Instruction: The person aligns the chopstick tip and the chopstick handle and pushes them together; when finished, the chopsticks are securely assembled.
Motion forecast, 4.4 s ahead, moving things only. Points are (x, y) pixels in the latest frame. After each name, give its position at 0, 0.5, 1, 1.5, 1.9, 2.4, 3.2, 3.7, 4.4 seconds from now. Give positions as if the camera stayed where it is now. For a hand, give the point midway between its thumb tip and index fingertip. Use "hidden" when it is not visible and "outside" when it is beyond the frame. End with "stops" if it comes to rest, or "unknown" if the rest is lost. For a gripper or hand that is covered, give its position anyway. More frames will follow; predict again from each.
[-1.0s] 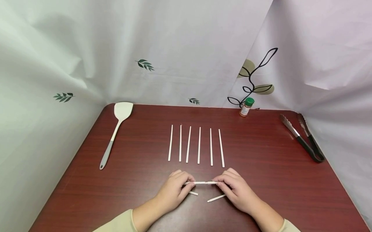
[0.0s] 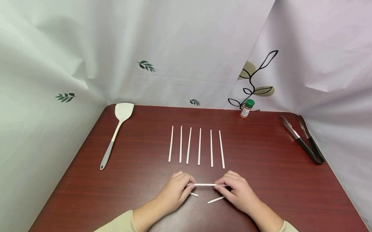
white chopstick handle: (195, 185) (196, 185) (199, 184) (200, 186) (200, 185) (213, 187) (228, 192) (233, 188) (237, 170)
white chopstick tip: (220, 185) (220, 185) (220, 185) (223, 185) (224, 184) (230, 170) (233, 164) (234, 162) (237, 147)
left hand: (193, 188) (194, 188) (195, 188) (196, 189) (197, 187) (212, 199) (229, 202) (236, 199) (238, 178)
right hand: (212, 189) (213, 190) (213, 190) (215, 190) (218, 186) (228, 168) (233, 158) (234, 154) (235, 141)

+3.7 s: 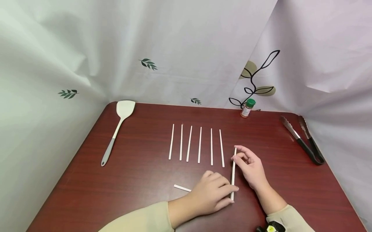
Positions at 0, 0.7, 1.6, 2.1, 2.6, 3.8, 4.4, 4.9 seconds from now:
white chopstick handle: (232, 186) (237, 169) (234, 159) stops
white chopstick tip: (234, 160) (237, 146) (231, 141) stops
white chopstick handle: (185, 189) (185, 189) (185, 189) (185, 189) (185, 189) (185, 189) (190, 188) (193, 190)
left hand: (235, 197) (237, 176) (235, 167) (234, 165) (237, 164) (223, 181) (195, 191) (191, 193)
right hand: (234, 153) (235, 140) (230, 135) (228, 133) (230, 132) (227, 162) (216, 194) (214, 201)

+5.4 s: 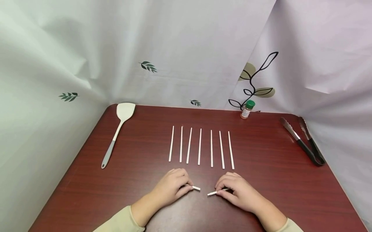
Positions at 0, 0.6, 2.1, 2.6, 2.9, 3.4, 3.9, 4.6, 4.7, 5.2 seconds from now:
white chopstick handle: (192, 187) (197, 189) (196, 184) (197, 184) (197, 184) (196, 184) (197, 184) (198, 185) (199, 185) (204, 187)
white chopstick tip: (218, 191) (213, 189) (216, 184) (214, 183) (214, 184) (216, 184) (217, 185) (218, 186) (219, 186) (226, 177)
left hand: (190, 190) (195, 192) (194, 188) (195, 187) (195, 187) (194, 187) (195, 188) (196, 189) (196, 189) (204, 191)
right hand: (215, 196) (211, 194) (212, 188) (212, 186) (211, 186) (211, 189) (211, 190) (210, 191) (211, 191) (224, 179)

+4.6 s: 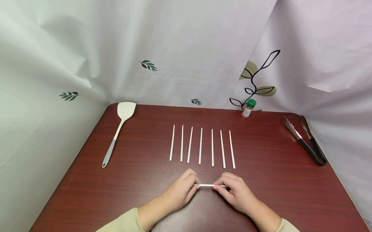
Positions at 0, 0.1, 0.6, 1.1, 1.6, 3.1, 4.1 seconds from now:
white chopstick handle: (199, 185) (200, 185) (205, 186) (220, 189) (237, 186) (244, 156) (244, 155)
white chopstick tip: (219, 186) (219, 186) (227, 177) (234, 166) (241, 161) (244, 142) (242, 141)
left hand: (197, 189) (197, 189) (205, 190) (218, 200) (238, 198) (246, 169) (248, 168)
right hand: (211, 190) (211, 191) (225, 179) (235, 163) (240, 154) (240, 134) (240, 133)

